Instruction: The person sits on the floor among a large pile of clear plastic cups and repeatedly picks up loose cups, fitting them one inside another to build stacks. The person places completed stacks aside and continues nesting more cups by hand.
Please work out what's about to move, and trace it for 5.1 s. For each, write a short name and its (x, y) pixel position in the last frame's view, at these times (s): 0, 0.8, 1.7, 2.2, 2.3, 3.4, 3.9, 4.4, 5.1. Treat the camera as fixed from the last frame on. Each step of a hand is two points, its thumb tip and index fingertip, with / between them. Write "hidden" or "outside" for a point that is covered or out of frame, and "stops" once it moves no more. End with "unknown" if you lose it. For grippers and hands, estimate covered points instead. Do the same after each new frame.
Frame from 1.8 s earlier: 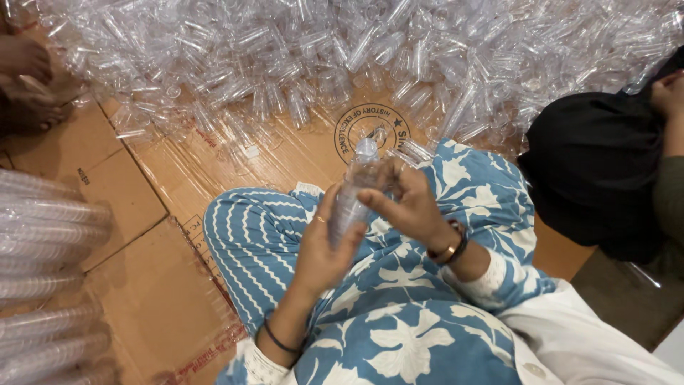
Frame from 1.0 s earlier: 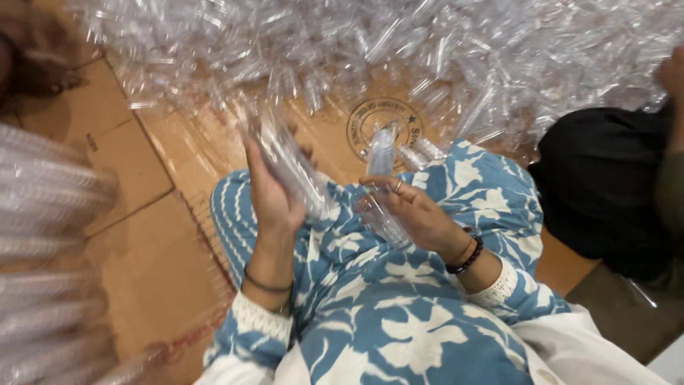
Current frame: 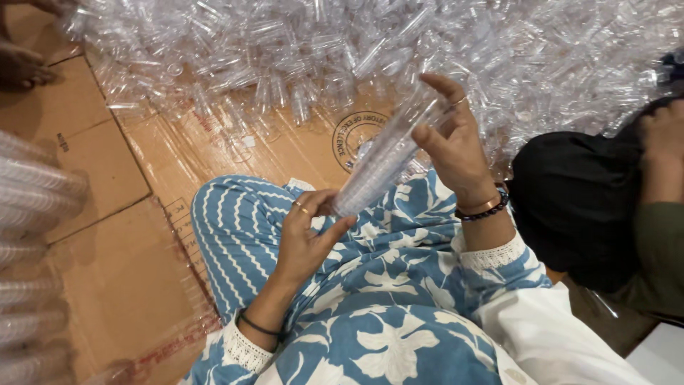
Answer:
stack of clear plastic cups: (390, 150) (377, 191) (195, 321) outside outside hidden hidden hidden outside
short stack of clear plastic cups: hidden hidden hidden hidden hidden hidden hidden (318, 130) (272, 191)
small bunch of clear cups: hidden hidden hidden hidden hidden hidden (309, 101) (371, 72) hidden
left hand: (351, 221)/(336, 194) (357, 227)/(342, 189) (246, 277)/(223, 269) (142, 340)/(107, 382) (130, 340)/outside (223, 195)/(194, 186) (277, 123)/(268, 119) (324, 145)/(302, 107) (282, 209)/(248, 174)
right hand: (419, 135)/(424, 83) (475, 144)/(416, 149) (255, 234)/(244, 211) (272, 234)/(263, 214) (280, 230)/(271, 211) (343, 102)/(341, 85) (310, 100)/(302, 91) (380, 71)/(381, 56) (296, 178)/(293, 172)

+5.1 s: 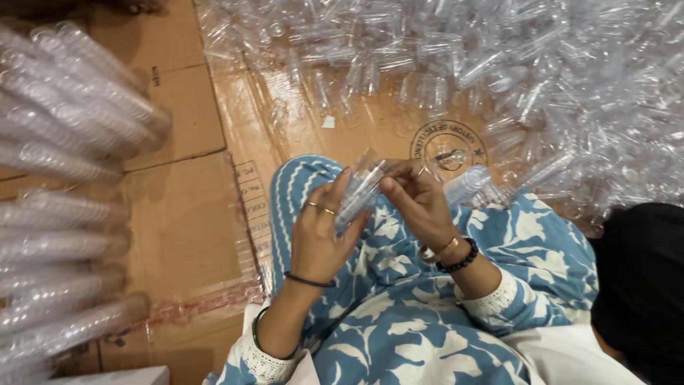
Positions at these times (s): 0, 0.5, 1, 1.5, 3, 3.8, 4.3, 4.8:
long stack of clear plastic cups: (466, 186) (466, 186) (466, 186) (466, 186) (466, 186) (432, 168) outside hidden
short stack of clear plastic cups: (360, 192) (312, 208) (318, 206) (267, 192) (455, 179) hidden hidden hidden
left hand: (366, 213)/(345, 171) (331, 208)/(302, 177) (297, 195)/(284, 167) (231, 192)/(260, 155) (478, 194)/(474, 153) (428, 122)/(433, 110) (536, 172)/(530, 169) (530, 194)/(519, 196)
right hand: (387, 184)/(384, 177) (367, 145)/(379, 126) (329, 210)/(321, 188) (346, 241)/(326, 232) (496, 205)/(506, 157) (442, 216)/(468, 186) outside unknown

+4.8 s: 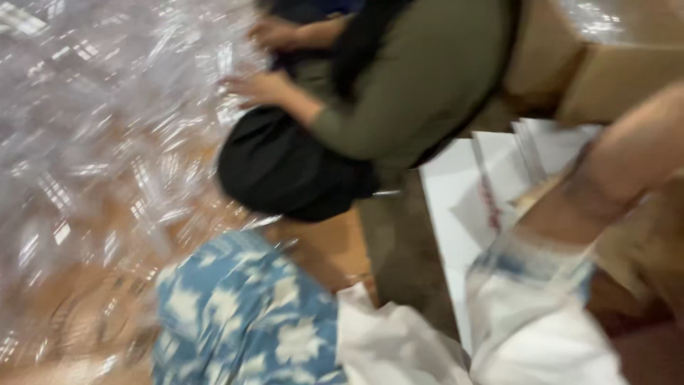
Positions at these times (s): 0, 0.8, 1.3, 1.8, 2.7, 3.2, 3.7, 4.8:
left hand: (132, 301)/(152, 288) outside outside outside outside outside outside outside

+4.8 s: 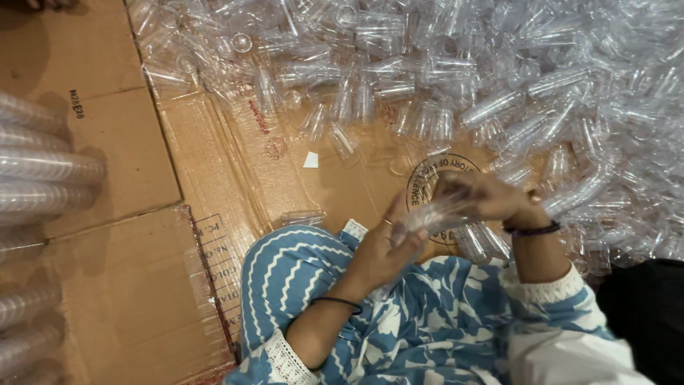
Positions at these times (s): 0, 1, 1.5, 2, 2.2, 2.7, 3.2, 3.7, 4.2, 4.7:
short stack of clear plastic cups: (411, 235) (430, 270) (404, 253) (466, 289) (480, 299) (447, 345) (456, 336) (507, 316) (499, 331) (479, 305)
clear plastic cup: (302, 219) (297, 205) (516, 187) hidden hidden hidden hidden hidden hidden hidden
left hand: (416, 233)/(401, 194) (433, 269)/(437, 224) (418, 245)/(410, 208) (469, 317)/(456, 261) (483, 330)/(475, 273) (471, 324)/(463, 282) (459, 296)/(444, 250) (493, 363)/(481, 294) (478, 357)/(469, 308) (457, 341)/(447, 289)
right hand: (442, 201)/(434, 189) (302, 233)/(298, 215) (491, 195)/(497, 180) (492, 290)/(483, 240) (491, 307)/(505, 252) (539, 295)/(556, 262) (444, 356)/(435, 296) (544, 337)/(565, 284) (594, 314)/(529, 286) (629, 340)/(585, 295)

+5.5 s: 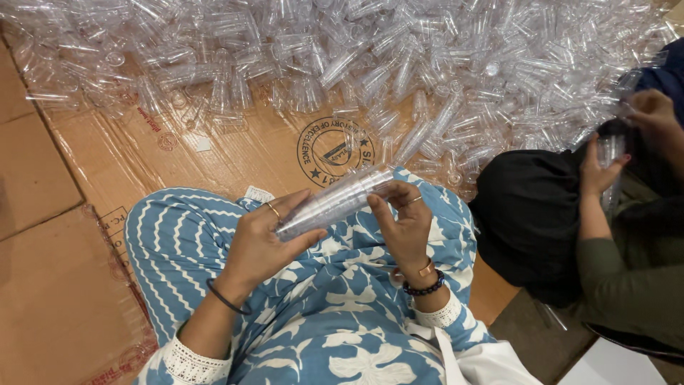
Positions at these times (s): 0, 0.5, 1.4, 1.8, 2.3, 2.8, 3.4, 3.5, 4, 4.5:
short stack of clear plastic cups: (333, 203) (336, 202) (330, 200) (327, 207) (313, 197) (302, 212) (76, 381) outside hidden hidden
left hand: (322, 236)/(306, 192) (327, 236)/(309, 192) (313, 235)/(300, 192) (311, 240)/(296, 199) (302, 237)/(291, 196) (284, 257)/(269, 196) (118, 330)/(112, 335) (93, 365)/(81, 382) outside (95, 213)/(46, 221)
right hand: (372, 199)/(384, 183) (361, 206)/(392, 168) (381, 203)/(391, 167) (383, 196)/(373, 181) (374, 188)/(361, 175) (349, 185)/(331, 179) (289, 212)/(282, 200) (301, 207)/(295, 197) (323, 202)/(320, 195) (372, 158)/(375, 149)

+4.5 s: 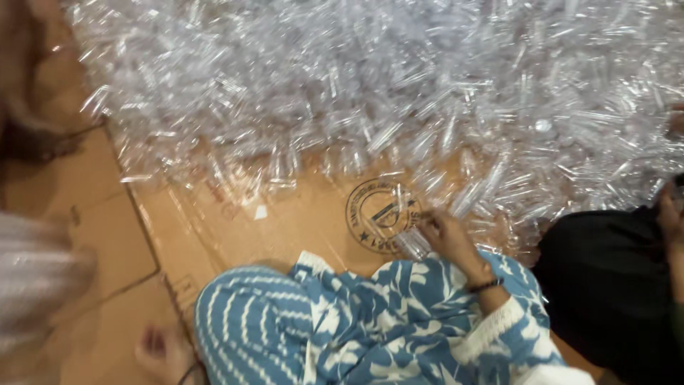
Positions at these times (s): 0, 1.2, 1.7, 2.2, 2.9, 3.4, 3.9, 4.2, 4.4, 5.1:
nested clear plastic cups: hidden hidden hidden hidden hidden (380, 264) (377, 289) (348, 288) (344, 277) (375, 316)
clear plastic cup: hidden hidden hidden hidden hidden hidden hidden (434, 266) (414, 297) hidden
left hand: (168, 286)/(129, 294) (348, 85)/(341, 78) (363, 177)/(354, 171) (274, 169)/(251, 162) (358, 224)/(340, 217) (387, 283)/(372, 238) (380, 285)/(383, 262) (334, 261)/(362, 255) (320, 249)/(351, 240) (375, 309)/(374, 308)

